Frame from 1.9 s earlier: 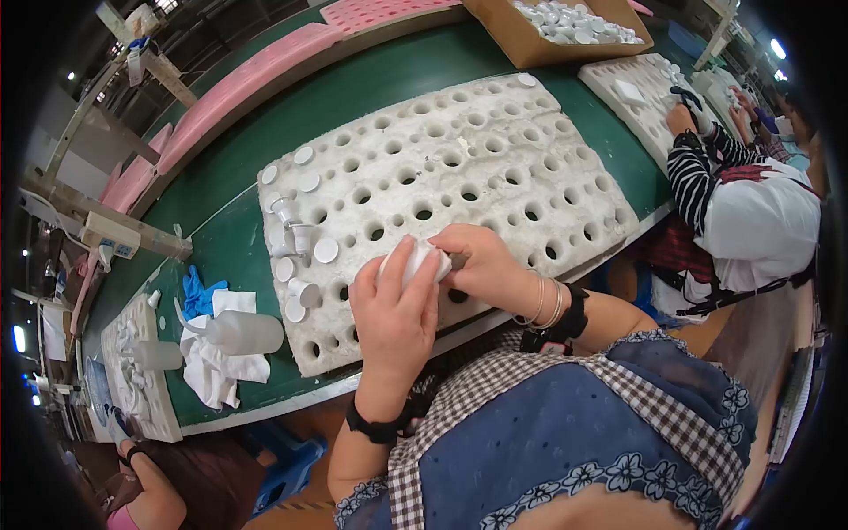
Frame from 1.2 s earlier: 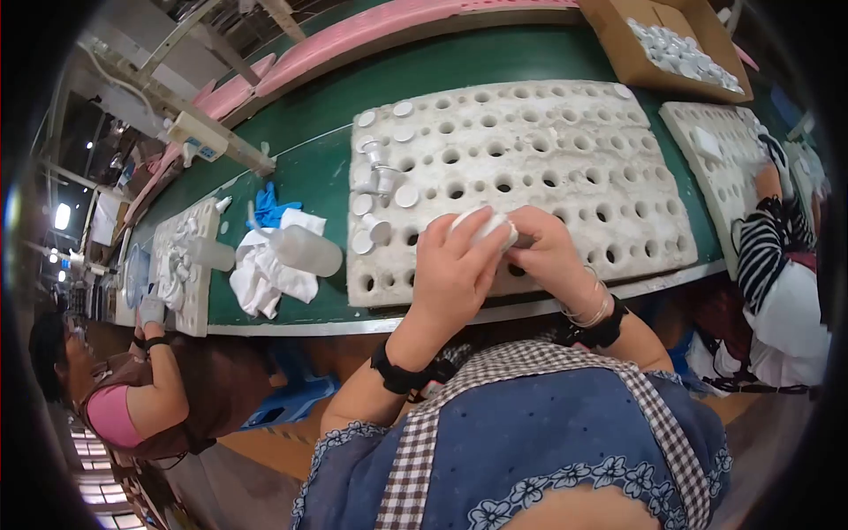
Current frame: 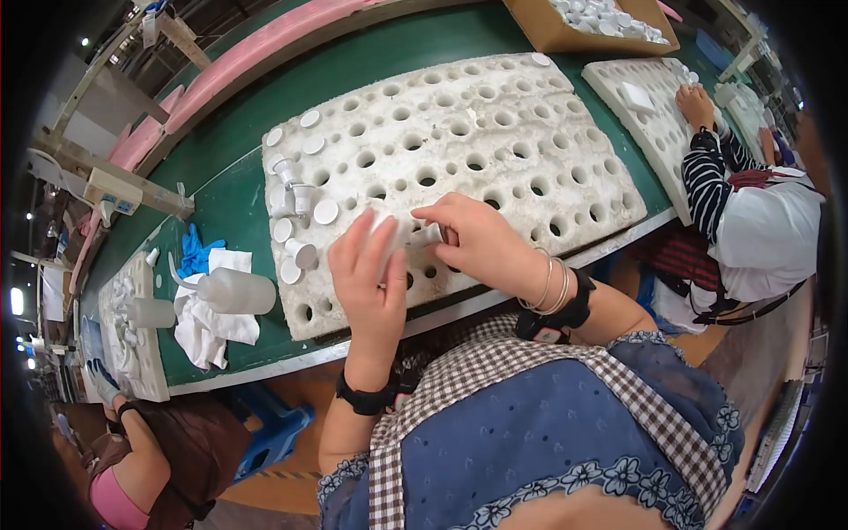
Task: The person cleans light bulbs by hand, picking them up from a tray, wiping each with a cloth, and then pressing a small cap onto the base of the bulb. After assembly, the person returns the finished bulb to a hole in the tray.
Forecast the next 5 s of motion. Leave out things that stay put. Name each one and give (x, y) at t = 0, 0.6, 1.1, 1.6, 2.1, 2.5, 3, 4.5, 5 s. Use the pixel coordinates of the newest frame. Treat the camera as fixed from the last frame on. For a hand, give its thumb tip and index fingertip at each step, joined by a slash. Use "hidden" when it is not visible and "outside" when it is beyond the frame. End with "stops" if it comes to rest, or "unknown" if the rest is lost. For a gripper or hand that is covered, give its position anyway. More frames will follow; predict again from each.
white sponge block: (388, 236) (401, 229) (370, 216) (385, 236) (371, 220) (376, 223) (384, 232) (384, 232) (387, 252)
white cloth: (209, 322) (209, 322) (209, 322) (209, 322) (209, 322) (209, 322) (199, 319) (205, 350) (205, 350)
small white light bulb: (427, 236) (436, 238) (432, 234) (433, 235) (429, 238) (419, 240) (335, 307) (565, 23) hidden
left hand: (393, 252)/(385, 221) (411, 258)/(421, 226) (386, 240)/(382, 211) (401, 236)/(391, 215) (388, 239)/(386, 213) (388, 241)/(388, 217) (217, 312)/(192, 314) (201, 378)/(193, 367) (393, 284)/(375, 247)
right hand: (435, 244)/(420, 210) (434, 256)/(420, 233) (442, 237)/(423, 212) (433, 254)/(426, 201) (448, 219)/(415, 235) (436, 230)/(408, 228) (356, 323)/(314, 275) (567, 23)/(562, 29) (360, 169)/(352, 155)

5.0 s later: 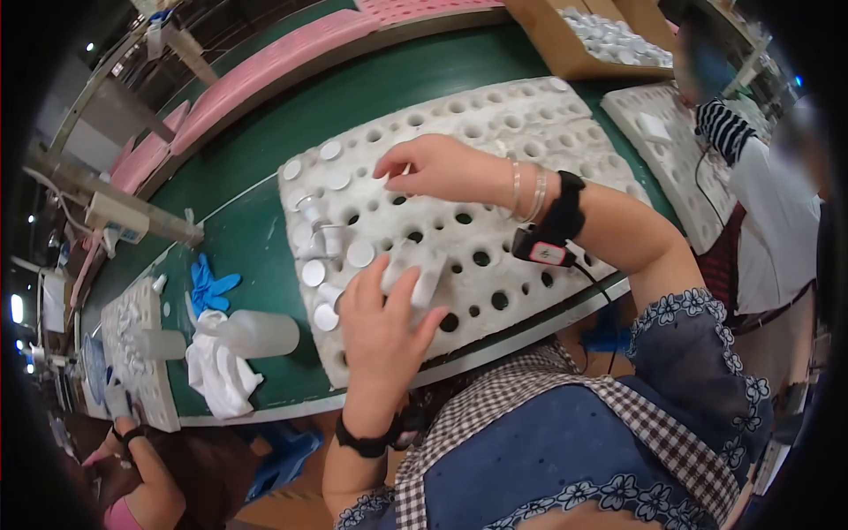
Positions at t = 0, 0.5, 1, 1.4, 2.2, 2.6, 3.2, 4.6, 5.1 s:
white sponge block: (416, 274) (428, 268) (389, 272) (416, 257) (429, 264) (437, 268) (436, 281) (397, 253) (424, 252)
small white light bulb: (338, 180) (343, 160) (489, 246) (476, 280) (481, 256) (471, 274) (476, 287) (474, 283) (446, 313)
left hand: (427, 310)/(410, 273) (440, 291)/(422, 267) (417, 284)/(398, 250) (437, 276)/(432, 251) (449, 292)/(444, 259) (456, 292)/(460, 268) (450, 303)/(461, 280) (430, 273)/(434, 247) (229, 353)/(197, 357)
right hand: (391, 191)/(381, 175) (344, 177)/(343, 149) (489, 264)/(480, 207) (485, 291)/(471, 270) (479, 261)/(464, 244) (469, 293)/(453, 241) (474, 300)/(460, 235) (480, 266)/(459, 288) (453, 293)/(415, 296)

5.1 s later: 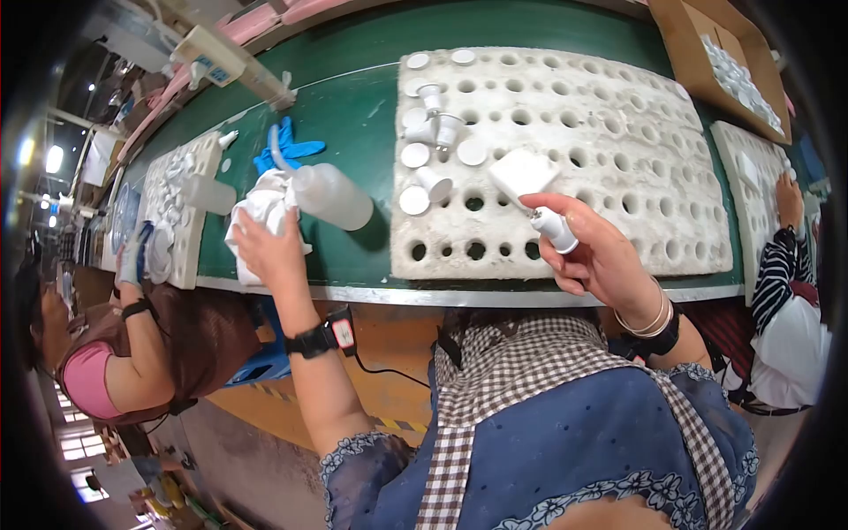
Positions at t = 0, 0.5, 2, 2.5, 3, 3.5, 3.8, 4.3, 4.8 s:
white sponge block: (523, 175) (523, 175) (523, 175) (531, 190) (533, 201) (559, 196) (603, 206) (550, 176) (579, 204)
white cloth: (265, 219) (426, 229) (273, 207) stops
small white light bulb: (554, 229) (503, 236) hidden hidden hidden hidden hidden hidden hidden
small white light bulb: (448, 131) (448, 131) (448, 131) (452, 125) (559, 76) (621, 219) (623, 220) (622, 226) (611, 220)
left hand: (283, 213)/(244, 209) (422, 267)/(390, 225) (346, 269)/(345, 249) (548, 213)/(537, 183) (557, 207)/(553, 170) (592, 210)/(586, 172) (638, 225)/(638, 201) (577, 204)/(580, 176) (592, 231)/(603, 196)
right hand: (572, 210)/(526, 203) (519, 242)/(492, 200) (611, 89)/(596, 84) (444, 138)/(459, 121) (544, 105)/(527, 69) (607, 242)/(604, 213) (608, 236)/(607, 204) (613, 240)/(606, 212) (595, 241)/(590, 219)

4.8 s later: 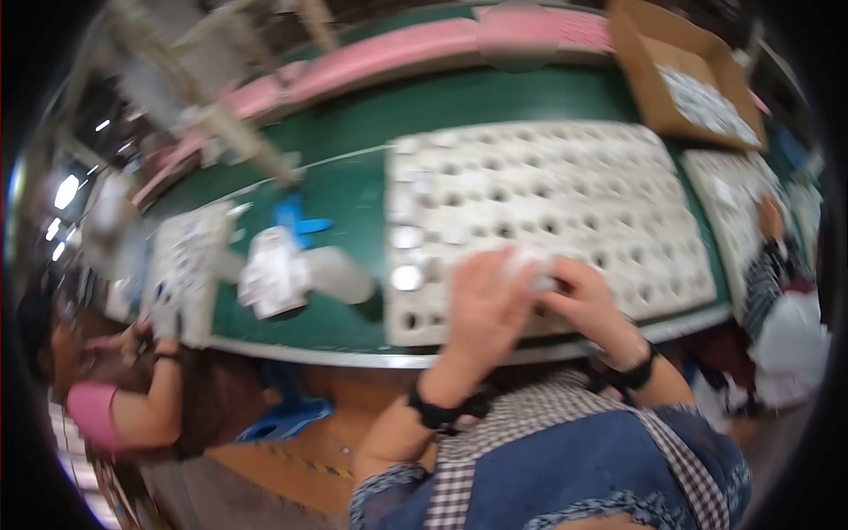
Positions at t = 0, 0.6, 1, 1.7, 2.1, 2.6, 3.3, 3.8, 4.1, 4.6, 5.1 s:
white sponge block: (519, 269) (518, 277) (477, 256) (503, 265) (493, 270) (485, 245) (477, 246) (501, 275) (513, 271) (501, 260) (489, 254)
left hand: (525, 292)/(531, 262) (523, 305)/(531, 276) (488, 275)/(483, 245) (505, 279)/(505, 253) (513, 273)/(505, 250) (489, 268)/(497, 242) (496, 272)/(503, 249) (522, 279)/(514, 257) (525, 296)/(534, 270) (507, 278)/(512, 253) (500, 271)/(503, 242)
right hand: (535, 299)/(532, 280) (536, 299)/(528, 281) (534, 299)/(525, 256) (556, 270)/(529, 247) (530, 289)/(534, 240) (551, 266)/(518, 255) (548, 291)/(549, 234) (530, 299)/(532, 242) (536, 293)/(535, 244) (535, 291)/(528, 254) (560, 262)/(522, 266)

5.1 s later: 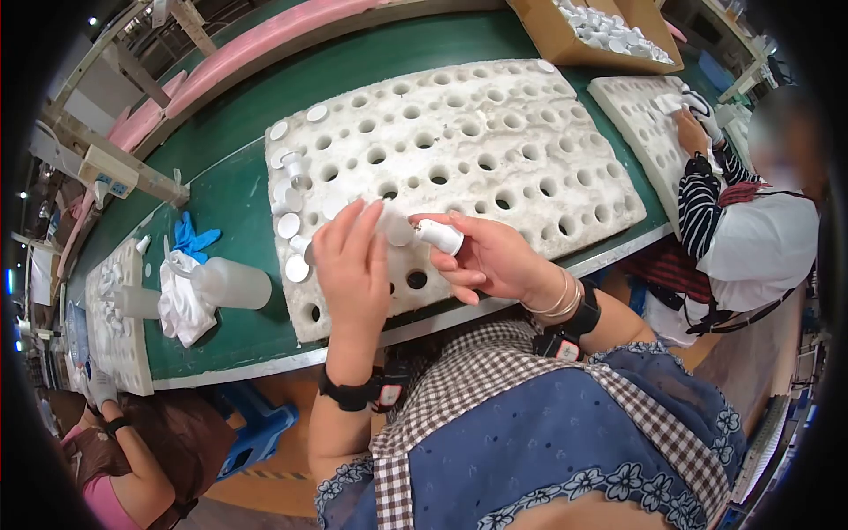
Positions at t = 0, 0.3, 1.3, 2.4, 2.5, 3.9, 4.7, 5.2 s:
white sponge block: (375, 223) (395, 243) (365, 212) (364, 232) (364, 232) (364, 232) (368, 256) (363, 285)
white cloth: (186, 299) (186, 299) (186, 299) (274, 314) (301, 293) (209, 349) stops
small white light bulb: (440, 236) (432, 245) (425, 232) (345, 286) (361, 266) (610, 9) hidden hidden
small white light bulb: (335, 207) (335, 207) (335, 207) (335, 207) (335, 207) (335, 207) (315, 188) (299, 174)
left hand: (388, 238)/(383, 206) (406, 243)/(398, 218) (387, 233)/(384, 206) (282, 333)/(264, 316) (331, 312)/(316, 291) (202, 359)/(197, 343) (374, 277)/(364, 260) (389, 292)/(368, 264)
right hand: (453, 213)/(411, 227) (438, 228)/(403, 230) (441, 214)/(409, 230) (346, 258)/(328, 290) (346, 267)/(332, 301) outside (335, 231)/(325, 208) (315, 209)/(302, 180)

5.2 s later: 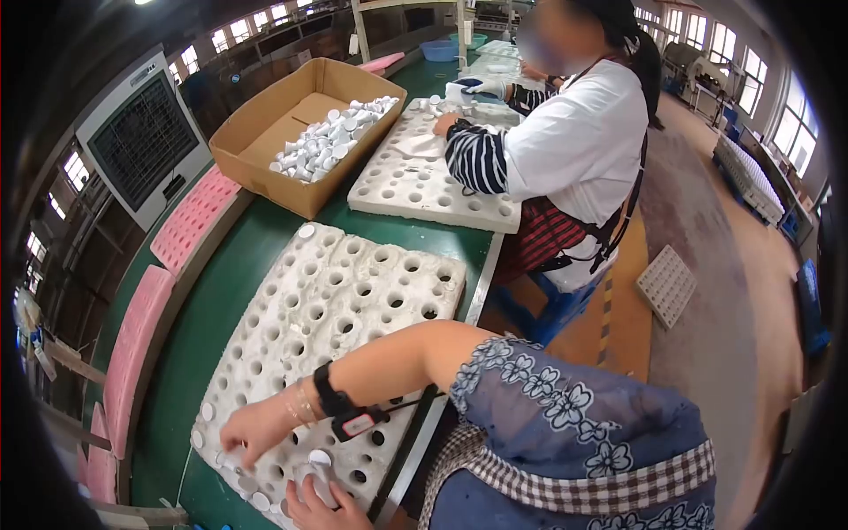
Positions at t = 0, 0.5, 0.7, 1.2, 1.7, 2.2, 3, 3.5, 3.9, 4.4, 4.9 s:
white sponge block: (319, 488) (321, 472) (308, 464) (298, 475) (317, 463) (306, 473) (306, 469) (317, 459) (303, 457) (311, 455) (294, 460)
small white light bulb: (233, 454) (331, 459) (335, 461) (335, 458) (344, 435) (333, 425) (338, 446) (329, 445) (335, 444) (340, 443) (325, 439)
left hand: (330, 484)/(305, 478) (328, 491)/(309, 468) (317, 474)/(302, 457) (307, 481)/(289, 469) (335, 480)/(309, 472) (327, 490)/(297, 486) (310, 477)/(293, 459) (321, 465)/(300, 454) (308, 466)/(292, 454) (308, 469)/(299, 454) (285, 477)/(279, 460)
right hand: (257, 469)/(238, 457) (348, 463)/(326, 456) (348, 464)/(331, 457) (342, 465)/(325, 459) (349, 454)/(331, 452) (342, 443)/(321, 434) (336, 449)/(315, 444) (340, 457)/(319, 442) (329, 429)/(326, 443) (330, 427)/(313, 437) (336, 458)/(310, 436)

